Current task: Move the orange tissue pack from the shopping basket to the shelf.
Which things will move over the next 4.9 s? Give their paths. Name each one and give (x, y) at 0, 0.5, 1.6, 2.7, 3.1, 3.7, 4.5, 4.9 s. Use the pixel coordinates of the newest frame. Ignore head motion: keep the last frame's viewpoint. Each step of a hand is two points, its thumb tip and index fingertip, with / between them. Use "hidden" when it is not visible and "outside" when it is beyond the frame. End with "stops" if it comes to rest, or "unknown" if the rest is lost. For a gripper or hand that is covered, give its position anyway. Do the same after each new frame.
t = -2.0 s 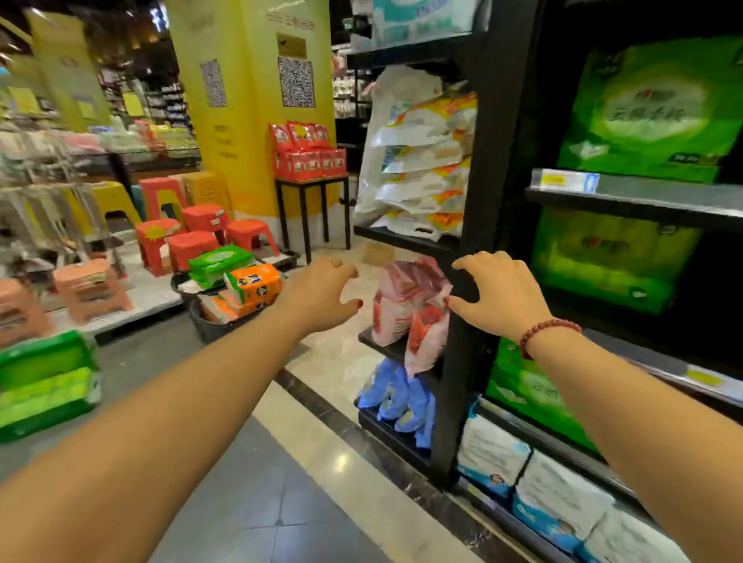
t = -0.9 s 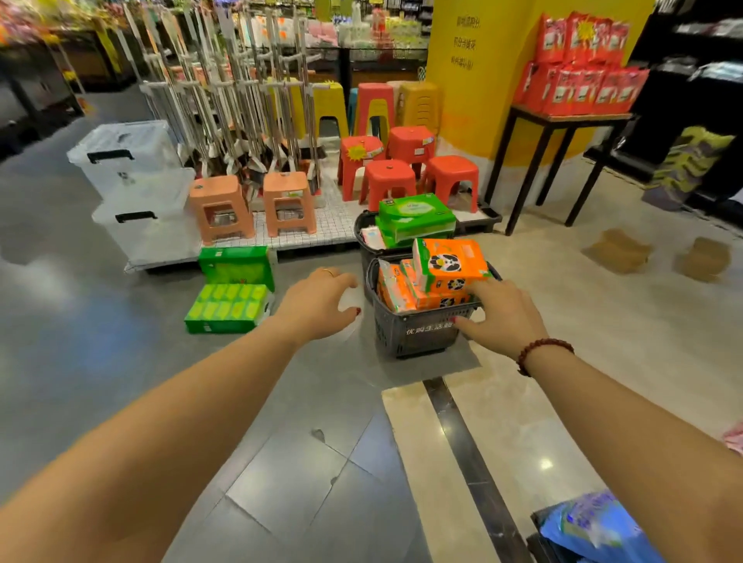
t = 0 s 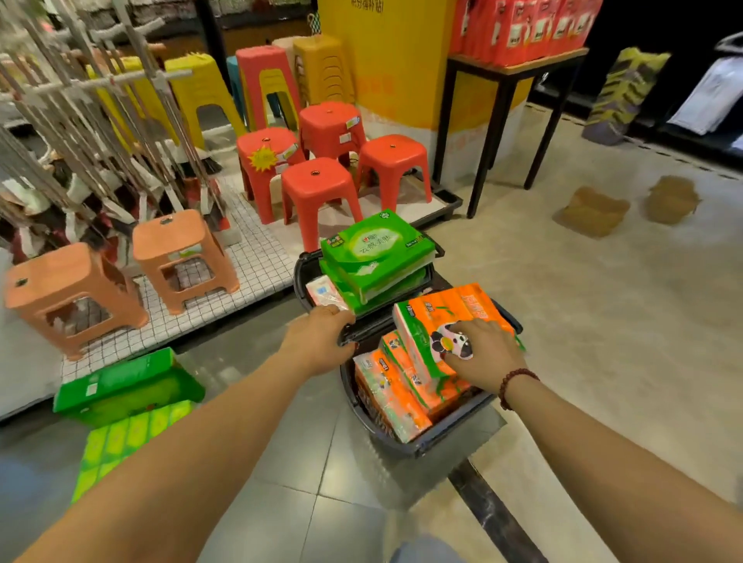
black shopping basket with orange tissue packs: (424, 383) (424, 383) (411, 382) outside outside outside outside outside
left hand: (355, 340)/(353, 315) (386, 264)/(387, 255) (387, 319)/(385, 323) (520, 449)/(514, 452) outside outside outside outside
right hand: (443, 350)/(448, 325) (457, 308)/(478, 305) (471, 409)/(455, 414) outside outside unknown

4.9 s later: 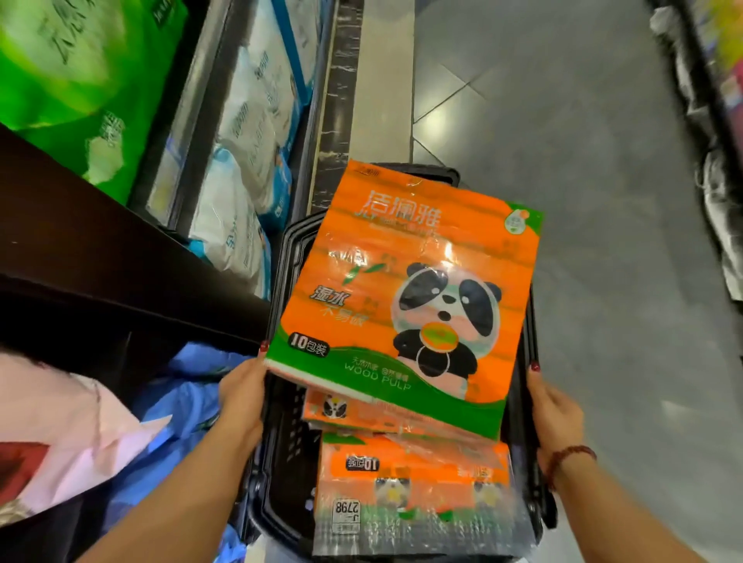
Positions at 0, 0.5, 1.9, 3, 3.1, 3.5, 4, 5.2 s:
black shopping basket with orange tissue packs: (401, 389) (374, 388) stops
left hand: (281, 362)/(280, 359) (254, 474)/(243, 435) unknown
right hand: (526, 369)/(518, 398) (533, 464)/(547, 394) unknown

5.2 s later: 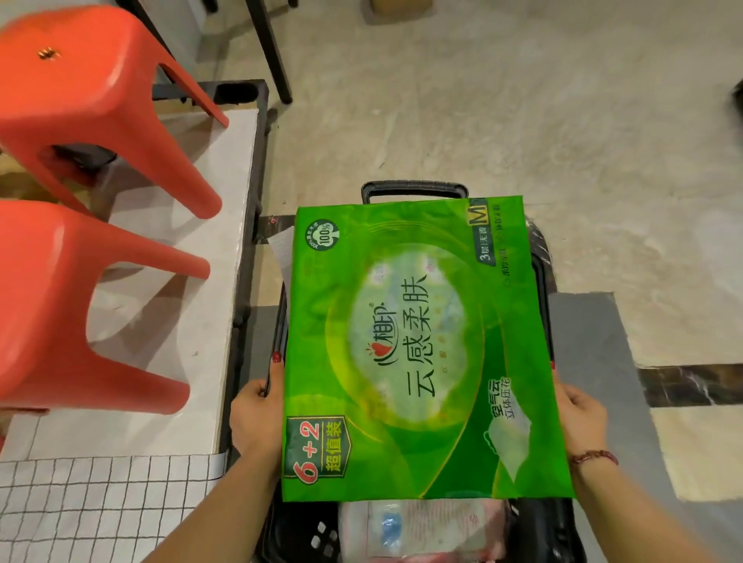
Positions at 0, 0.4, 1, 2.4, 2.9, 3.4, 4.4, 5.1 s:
black shopping basket with pink tissue packs: (418, 418) (525, 525) outside hidden outside outside outside outside
green 6+2 tissue pack: (418, 348) (611, 438) hidden hidden hidden outside outside hidden
left hand: (274, 358)/(272, 405) (362, 396)/(367, 446) outside unknown
right hand: (544, 367)/(549, 405) outside unknown

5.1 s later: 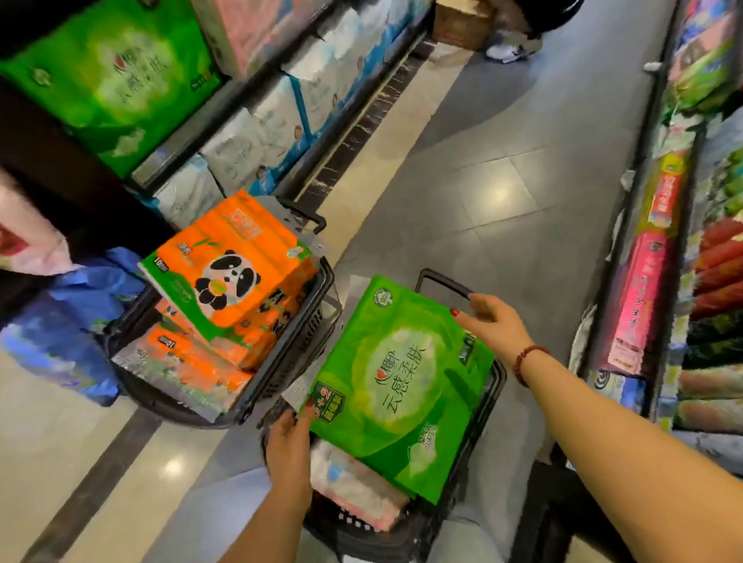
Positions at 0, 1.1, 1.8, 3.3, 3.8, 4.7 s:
green 6+2 tissue pack: (401, 381) (398, 404) (410, 298) outside outside outside
left hand: (314, 401)/(300, 407) (352, 435)/(330, 437) (338, 369)/(240, 365) outside outside outside
right hand: (452, 316)/(466, 299) (433, 352)/(445, 344) (492, 196)/(477, 217) outside outside outside

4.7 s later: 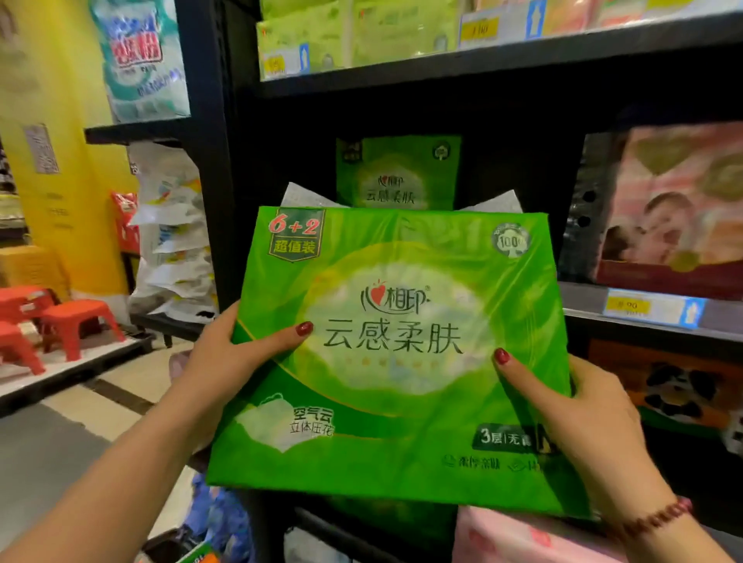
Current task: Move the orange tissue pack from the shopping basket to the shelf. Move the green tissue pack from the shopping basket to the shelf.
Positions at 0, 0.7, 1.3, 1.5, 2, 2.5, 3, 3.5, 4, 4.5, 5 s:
green 6+2 tissue pack: (395, 348) (371, 196) (379, 184) (379, 193) (381, 198) (372, 196) (371, 196) (370, 195) (368, 193) (369, 209) (369, 209)
left hand: (306, 331)/(292, 304) (316, 173)/(317, 183) (333, 165)/(327, 163) (333, 185)/(328, 178) (337, 193)/(323, 175) (338, 235)/(318, 167) (333, 231)/(331, 175) (331, 229)/(333, 179) (334, 221)/(334, 176) (303, 230)/(300, 195) (147, 407)/(137, 365)
right hand: (505, 358)/(505, 371) (428, 177)/(465, 212) (425, 178)/(442, 183) (420, 195)/(434, 198) (418, 213)/(448, 198) (398, 246)/(421, 165) (398, 243)/(420, 167) (402, 242)/(419, 169) (398, 221)/(410, 171) (360, 238)/(371, 205) (247, 378)/(255, 341)

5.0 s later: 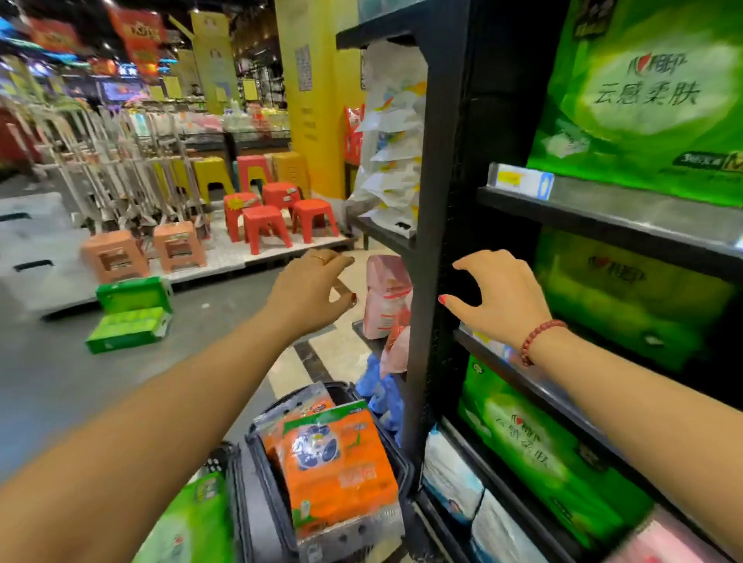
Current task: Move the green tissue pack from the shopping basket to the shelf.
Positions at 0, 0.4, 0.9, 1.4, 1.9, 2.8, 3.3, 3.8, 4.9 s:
green 6+2 tissue pack: (186, 528) (186, 528) (186, 528) (186, 528) (160, 557) (159, 558) (140, 498) (215, 426) (531, 52)
left hand: (353, 293)/(351, 256) (179, 405)/(176, 368) (63, 489)/(60, 466) (97, 490)/(103, 464) (145, 517)/(157, 489) (159, 511)/(151, 497) (122, 446)/(112, 430) (136, 393)/(121, 370) (390, 65)/(371, 51)
right hand: (438, 295)/(452, 261) (300, 396)/(316, 367) (186, 463)/(210, 445) (167, 508)/(194, 499) outside outside (158, 528)/(172, 533) (203, 460)/(268, 460) outside

